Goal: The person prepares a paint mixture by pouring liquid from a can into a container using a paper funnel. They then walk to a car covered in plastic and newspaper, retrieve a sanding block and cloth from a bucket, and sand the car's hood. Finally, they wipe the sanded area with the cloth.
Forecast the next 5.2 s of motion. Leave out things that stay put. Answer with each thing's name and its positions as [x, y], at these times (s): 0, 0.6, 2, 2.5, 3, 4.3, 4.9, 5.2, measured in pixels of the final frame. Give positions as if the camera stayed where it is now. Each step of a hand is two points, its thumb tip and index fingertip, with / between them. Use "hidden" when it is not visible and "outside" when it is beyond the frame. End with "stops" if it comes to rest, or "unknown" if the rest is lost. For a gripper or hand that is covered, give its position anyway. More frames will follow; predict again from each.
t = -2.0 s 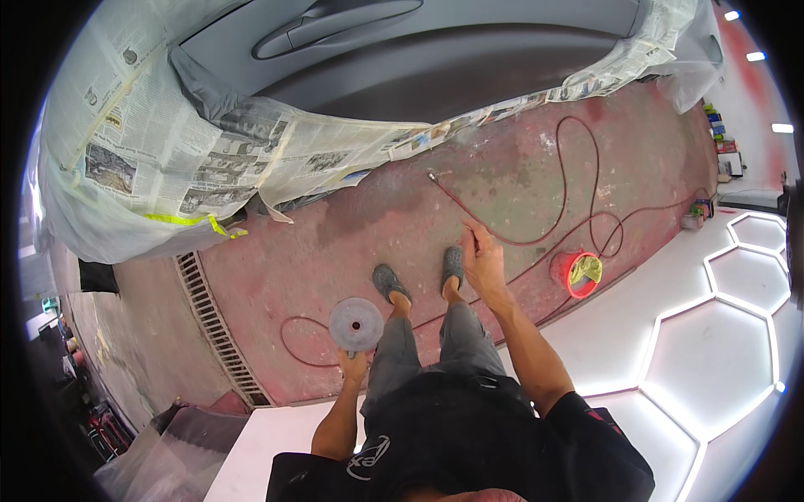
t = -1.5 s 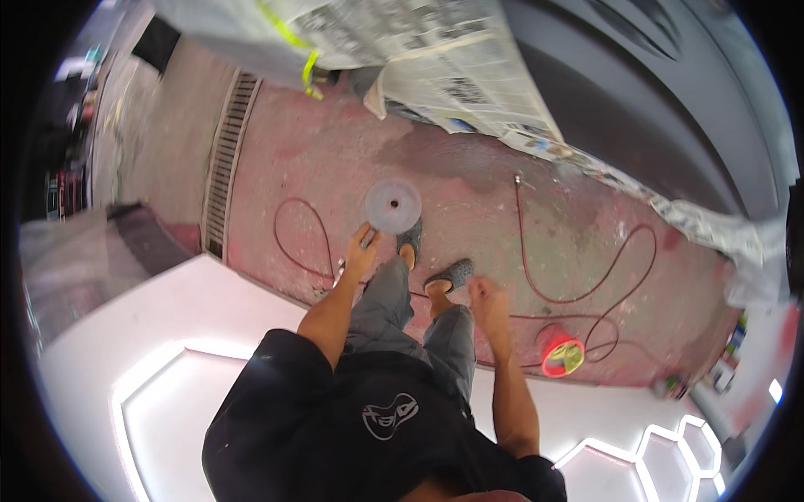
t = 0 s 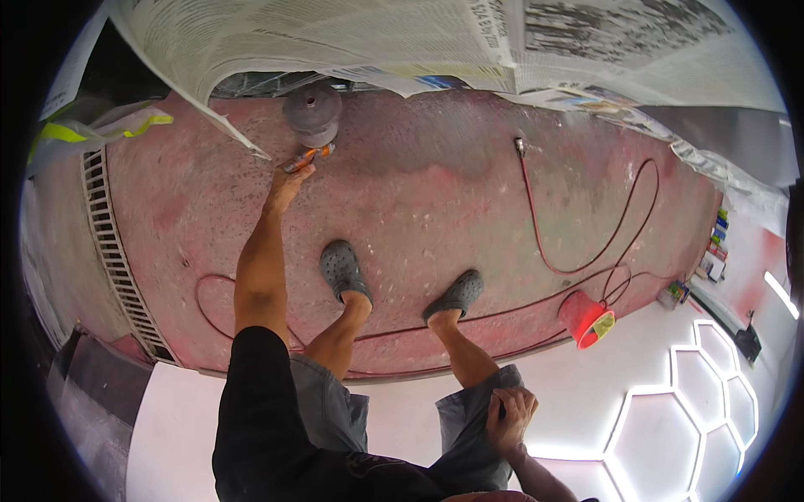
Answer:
left hand: [313, 165]/[309, 158] [320, 278]/[303, 266] [415, 416]/[393, 380] [401, 410]/[388, 377] [388, 414]/[385, 394] [600, 341]/[594, 329] [573, 325]/[572, 316] [571, 301]/[568, 292]
right hand: [496, 399]/[499, 392] [484, 393]/[485, 387] [478, 411]/[507, 378] [459, 415]/[489, 385] [469, 427]/[477, 406] [545, 402]/[544, 394] [545, 407]/[537, 405] unknown

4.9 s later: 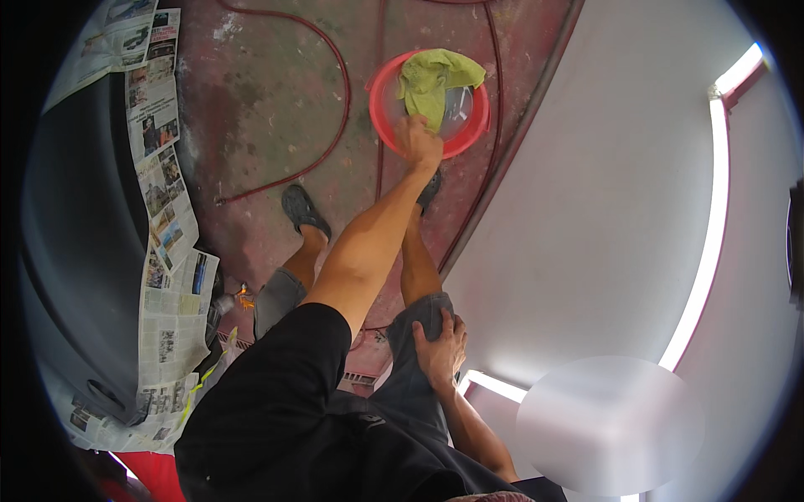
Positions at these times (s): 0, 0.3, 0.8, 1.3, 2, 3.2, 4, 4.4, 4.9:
dark wet sandpaper sheet: hidden hidden [442, 138] [442, 131] [432, 123] [422, 117] stops
left hand: [428, 134]/[422, 122] [400, 114]/[393, 107] [414, 118]/[412, 117] [432, 131]/[431, 135] [418, 130]/[426, 119] [401, 109]/[402, 105] [413, 112]/[414, 106] [406, 97]/[406, 95] [429, 93]/[414, 80]

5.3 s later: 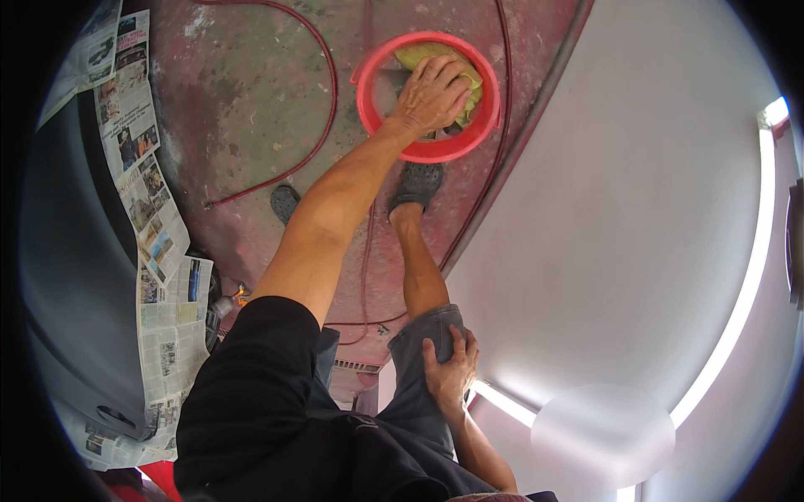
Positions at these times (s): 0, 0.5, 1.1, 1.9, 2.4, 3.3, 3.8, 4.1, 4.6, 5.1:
yellow-green cloth: [460, 78] [422, 99] [412, 124] [412, 124] [419, 130] [426, 182] [473, 245] [449, 180] [423, 137] [429, 139]
black sanding block with yellow edge: [409, 90] [409, 90] [409, 90] [402, 82] [383, 76] [379, 109] hidden hidden hidden hidden
left hand: [469, 97]/[469, 78] [456, 96]/[447, 87] [437, 101]/[426, 98] [401, 73]/[404, 67] [398, 81]/[390, 57] [461, 177]/[457, 154] [424, 135]/[421, 104] [414, 153]/[420, 114] [439, 143]/[423, 115] [428, 118]/[416, 102]

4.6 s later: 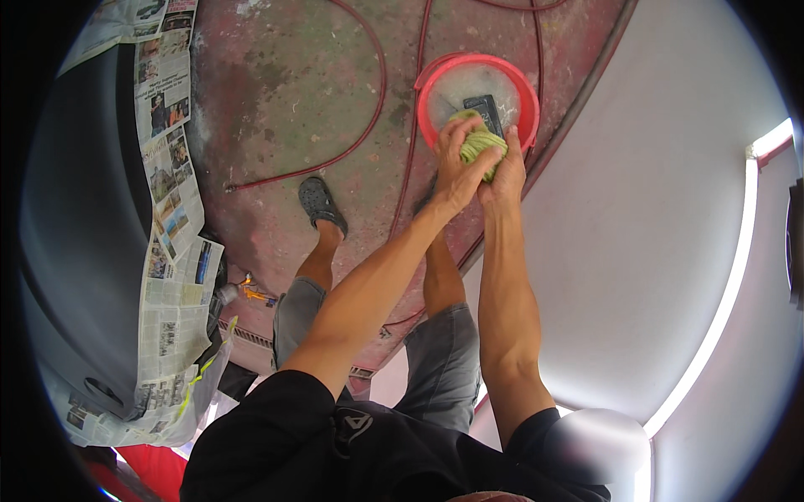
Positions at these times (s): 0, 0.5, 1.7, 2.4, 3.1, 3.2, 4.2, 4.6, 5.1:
yellow-green cloth: [480, 146] [483, 148] [491, 148] [527, 197] [528, 216] [528, 217] [186, 264] [190, 318] [246, 331]
black sanding block with yellow edge: hidden hidden hidden hidden [483, 102] [477, 102] [263, 331] [268, 398] [341, 331]
left hand: [492, 153]/[477, 126] [482, 130]/[472, 114] [500, 116]/[507, 120] [484, 89]/[472, 77] [485, 104]/[474, 96] [481, 106]/[469, 98] [261, 334]/[259, 326] [261, 409]/[258, 394] [344, 335]/[342, 330]
right hand: [508, 131]/[494, 127] [500, 134]/[489, 129] [455, 157]/[469, 152] [500, 204]/[511, 199] [505, 212]/[515, 213] [507, 213]/[517, 214] [213, 281]/[201, 251] [205, 333]/[198, 301] [259, 332]/[245, 314]

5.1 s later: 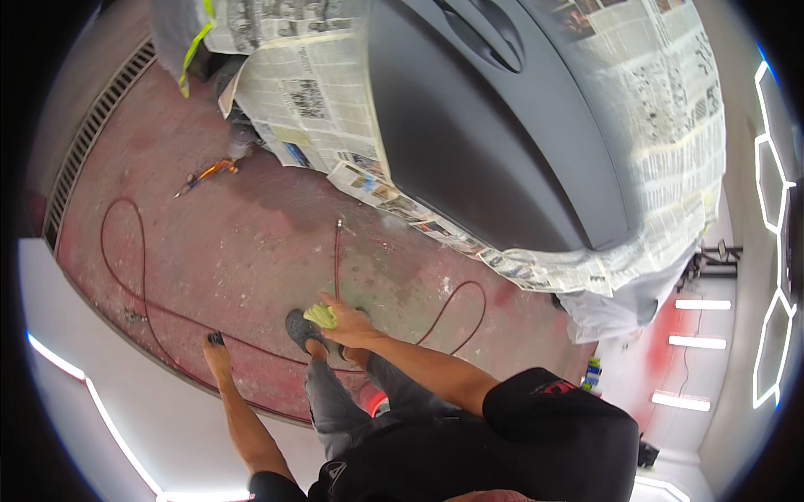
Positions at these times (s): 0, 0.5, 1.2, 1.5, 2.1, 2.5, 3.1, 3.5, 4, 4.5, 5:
yellow-green cloth: [320, 316] [309, 332] [362, 306] [367, 311] [351, 299] [409, 298] [423, 301] [430, 307] [456, 304] hidden hidden
black sanding block with yellow edge: [216, 339] [285, 340] [170, 330] [217, 337] [338, 323] [290, 271] [416, 191] [497, 136] [527, 83] stops
left hand: [214, 344]/[209, 334] [293, 348]/[268, 314] [176, 319]/[169, 297] [195, 362]/[193, 364] [342, 332]/[342, 330] [297, 281]/[287, 262] [406, 188]/[419, 173] [502, 151]/[498, 113] [538, 97]/[521, 64] stops
right hand: [319, 331]/[318, 304] [281, 339]/[293, 327] [348, 288]/[346, 302] [343, 303]/[338, 311] [349, 288]/[344, 291] [406, 289]/[403, 290] [421, 293]/[415, 293] [423, 295]/[417, 293] [440, 284]/[433, 282] stops

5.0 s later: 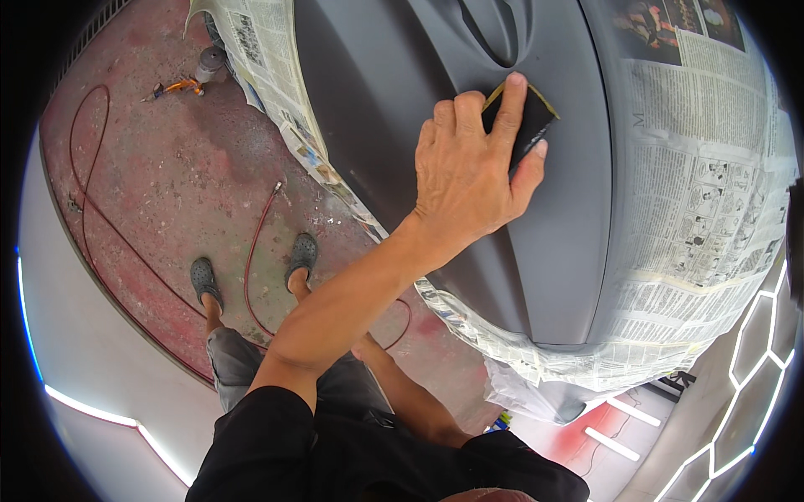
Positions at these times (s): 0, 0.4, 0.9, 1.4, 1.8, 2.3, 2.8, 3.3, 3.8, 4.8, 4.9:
yellow-green cloth: hidden hidden [327, 336] [318, 323] [315, 322] [314, 322] [315, 322] [315, 322] [317, 322] [336, 342] [342, 344]
black sanding block with yellow edge: [519, 122] [506, 122] [504, 116] [483, 101] [450, 93] [475, 99] [456, 92] [455, 86] [480, 90] [535, 104] [539, 94]
left hand: [536, 145]/[523, 79] [525, 147]/[516, 83] [506, 146]/[519, 86] [464, 131]/[508, 85] [439, 123]/[490, 79] [451, 122]/[510, 84] [448, 123]/[511, 87] [431, 116]/[479, 70] [130, 246]/[135, 260] [546, 135]/[529, 65] [552, 125]/[527, 57]
right hand: [330, 312]/[327, 307] [327, 312]/[324, 307] [321, 316]/[319, 307] [318, 317]/[316, 309] [314, 317]/[313, 308] [312, 315]/[311, 306] [314, 315]/[312, 308] [315, 315]/[313, 307] [317, 312]/[316, 305] [326, 313]/[326, 303] [331, 312]/[330, 302]

